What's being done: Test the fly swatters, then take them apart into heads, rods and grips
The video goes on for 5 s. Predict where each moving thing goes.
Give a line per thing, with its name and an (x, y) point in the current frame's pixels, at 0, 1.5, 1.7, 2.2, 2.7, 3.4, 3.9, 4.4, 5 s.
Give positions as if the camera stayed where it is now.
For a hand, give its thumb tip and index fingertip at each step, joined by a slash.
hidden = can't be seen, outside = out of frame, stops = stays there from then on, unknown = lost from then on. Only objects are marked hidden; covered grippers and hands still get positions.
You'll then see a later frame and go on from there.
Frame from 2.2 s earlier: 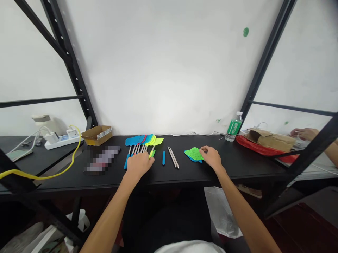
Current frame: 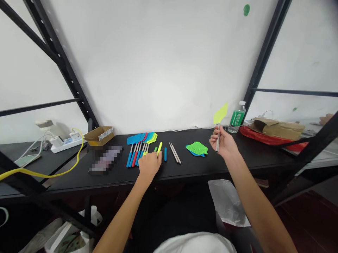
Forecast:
yellow swatter head: (220, 114) (110, 131) (115, 128) (125, 131) (173, 140) (194, 147) (198, 146) stops
yellow swatter head: (154, 138) (154, 138) (154, 138) (154, 138) (154, 138) (154, 138) (153, 135) (166, 113) (200, 125)
yellow swatter grip: (143, 159) (143, 159) (143, 159) (143, 159) (143, 159) (143, 159) (146, 151) (154, 139) (187, 152)
metal swatter rod: (218, 140) (188, 168) (189, 156) (178, 155) stops
metal swatter rod: (147, 148) (147, 148) (147, 148) (147, 148) (147, 148) (147, 148) (148, 145) (160, 127) (192, 140)
left hand: (159, 152)/(155, 159) (130, 133)/(135, 136) (131, 131)/(135, 134) (146, 135)/(151, 140) (167, 151)/(167, 159) (147, 159)/(143, 160) (144, 154)/(141, 159) (153, 144)/(152, 147) (185, 159)/(184, 165)
right hand: (218, 125)/(216, 128) (177, 149)/(176, 158) (178, 145)/(177, 145) (175, 143)/(175, 140) (188, 142)/(189, 133) (202, 147)/(203, 146) (203, 144)/(203, 144) (198, 137)/(196, 139) (190, 137)/(188, 142)

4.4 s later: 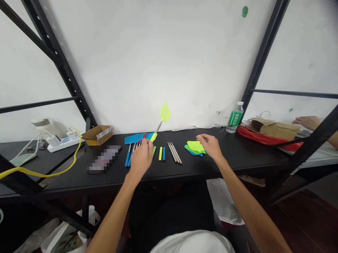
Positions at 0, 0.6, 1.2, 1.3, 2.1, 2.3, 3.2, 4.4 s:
yellow swatter head: (165, 112) (200, 124) (221, 114) (218, 114) (171, 130) (166, 132) (133, 127) (167, 139)
yellow swatter grip: (153, 138) (186, 151) (158, 144) (157, 146) hidden hidden (157, 153) (157, 153)
metal swatter rod: (159, 126) (192, 140) (213, 140) (212, 141) (190, 165) (186, 169) (179, 153) (189, 147)
left hand: (152, 143)/(151, 146) (185, 158)/(183, 164) (159, 149)/(157, 150) (157, 151)/(154, 148) (175, 148)/(178, 149) (173, 146)/(177, 153) (149, 139)/(145, 143) (174, 153)/(172, 152)
right hand: (197, 137)/(195, 138) (189, 136)/(187, 142) (216, 125)/(214, 128) (213, 126)/(210, 129) (179, 145)/(179, 151) (174, 149)/(176, 156) (174, 151)/(176, 159) (178, 145)/(175, 143)

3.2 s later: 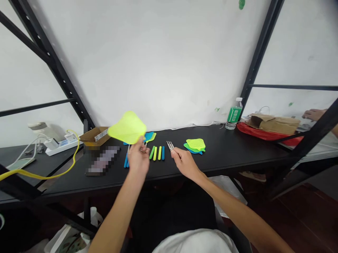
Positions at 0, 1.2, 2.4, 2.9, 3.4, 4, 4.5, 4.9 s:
yellow swatter head: (128, 128) (165, 138) (193, 144) (197, 143) stops
yellow swatter head: (154, 136) (154, 136) (157, 134) (205, 130) (219, 121) (225, 116) (182, 119) (156, 140)
yellow swatter grip: (140, 159) (140, 159) (151, 152) (182, 158) (190, 164) hidden hidden hidden
metal swatter rod: (176, 153) (185, 147) stops
metal swatter rod: (144, 147) (144, 147) (153, 145) (191, 148) (201, 147) (207, 145) (195, 155) (188, 168)
left hand: (146, 139)/(142, 144) (172, 152)/(170, 151) (151, 154)/(147, 162) (181, 162)/(181, 161) (192, 160)/(193, 169) (156, 157)/(158, 145) (170, 151)/(170, 144) (172, 148)/(178, 149)
right hand: (172, 151)/(175, 158) (176, 145)/(173, 142) (199, 141)/(199, 140) (187, 137)/(186, 141) (209, 124)/(207, 133) (210, 126)/(211, 128) (187, 135)/(184, 141) (171, 152)/(174, 162)

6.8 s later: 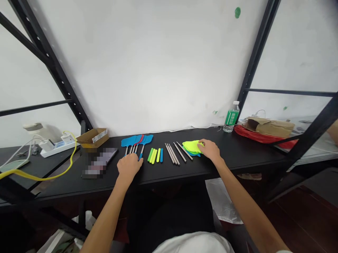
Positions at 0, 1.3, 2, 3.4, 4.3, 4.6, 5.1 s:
blue swatter head: (147, 139) (199, 121) (208, 115) (151, 142) (113, 136) (127, 137) (187, 139)
blue swatter grip: (140, 157) (180, 152) (155, 151) hidden (156, 156) stops
metal swatter rod: (143, 149) (187, 139) (199, 140) (184, 169) (180, 154) hidden hidden
left hand: (142, 159)/(137, 163) (177, 154)/(180, 163) (154, 154)/(154, 148) (166, 150)/(172, 151) (131, 136)/(135, 140) (143, 139)/(149, 143) (150, 149)/(150, 152)
right hand: (200, 145)/(199, 143) (184, 138)/(182, 142) (201, 127)/(198, 130) (169, 155)/(171, 166) (171, 143)/(175, 137) (172, 142)/(173, 137) (194, 142)/(194, 134)

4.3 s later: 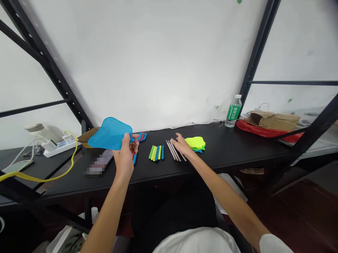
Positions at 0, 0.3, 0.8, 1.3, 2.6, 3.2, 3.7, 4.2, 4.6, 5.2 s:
blue swatter head: (110, 134) (124, 135) (188, 136) (192, 142) (190, 141) stops
blue swatter head: (145, 136) (145, 136) (145, 136) (145, 136) (208, 127) (220, 116) (239, 105) (186, 118) (160, 133) (127, 133)
blue swatter grip: (135, 159) (135, 157) (136, 155) (137, 154) (189, 157) (198, 162) (172, 148) (147, 153) stops
metal swatter rod: (137, 147) (137, 147) (137, 147) (137, 147) (195, 144) (209, 138) (217, 139) (197, 150) (184, 168) (182, 154)
left hand: (129, 134)/(134, 138) (142, 136)/(148, 141) (150, 147)/(150, 149) (139, 156)/(134, 159) (190, 157)/(188, 168) (197, 159)/(196, 172) (173, 155)/(173, 163) (148, 151)/(147, 153) (166, 145)/(164, 155) (141, 137)/(141, 143)
right hand: (171, 140)/(175, 134) (172, 139)/(173, 134) (194, 138)/(195, 130) (200, 141)/(199, 141) (199, 126)/(194, 136) (215, 119)/(210, 132) (228, 113)/(226, 120) (190, 131)/(189, 136) (170, 149)/(174, 156) (172, 139)/(172, 142)

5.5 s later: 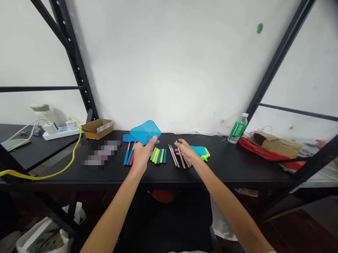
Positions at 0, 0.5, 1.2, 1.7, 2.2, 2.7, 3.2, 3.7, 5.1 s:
blue swatter head: (146, 131) (163, 142) (196, 150) (196, 147) stops
red swatter head: (146, 137) (146, 137) (146, 137) (145, 135) (219, 137) (224, 132) (240, 130) (219, 130) (155, 125)
red swatter grip: (132, 160) (132, 160) (136, 155) (139, 152) (197, 165) (203, 169) (162, 144) (156, 147) hidden
metal swatter rod: (137, 146) (137, 146) (137, 146) (140, 145) (203, 154) (210, 152) (217, 150) (203, 154) (180, 163)
left hand: (157, 137)/(156, 144) (171, 150)/(170, 157) (140, 155)/(132, 155) (140, 152)/(135, 157) (196, 168)/(194, 169) (204, 165)/(206, 174) (160, 151)/(161, 146) (158, 152)/(153, 146) (170, 130)/(175, 139)
right hand: (174, 143)/(177, 139) (175, 141)/(175, 136) (205, 151)/(206, 150) (208, 145)/(208, 145) (202, 140)/(202, 146) (222, 133)/(215, 139) (230, 134)/(230, 138) (212, 138)/(213, 140) (168, 141)/(170, 154)

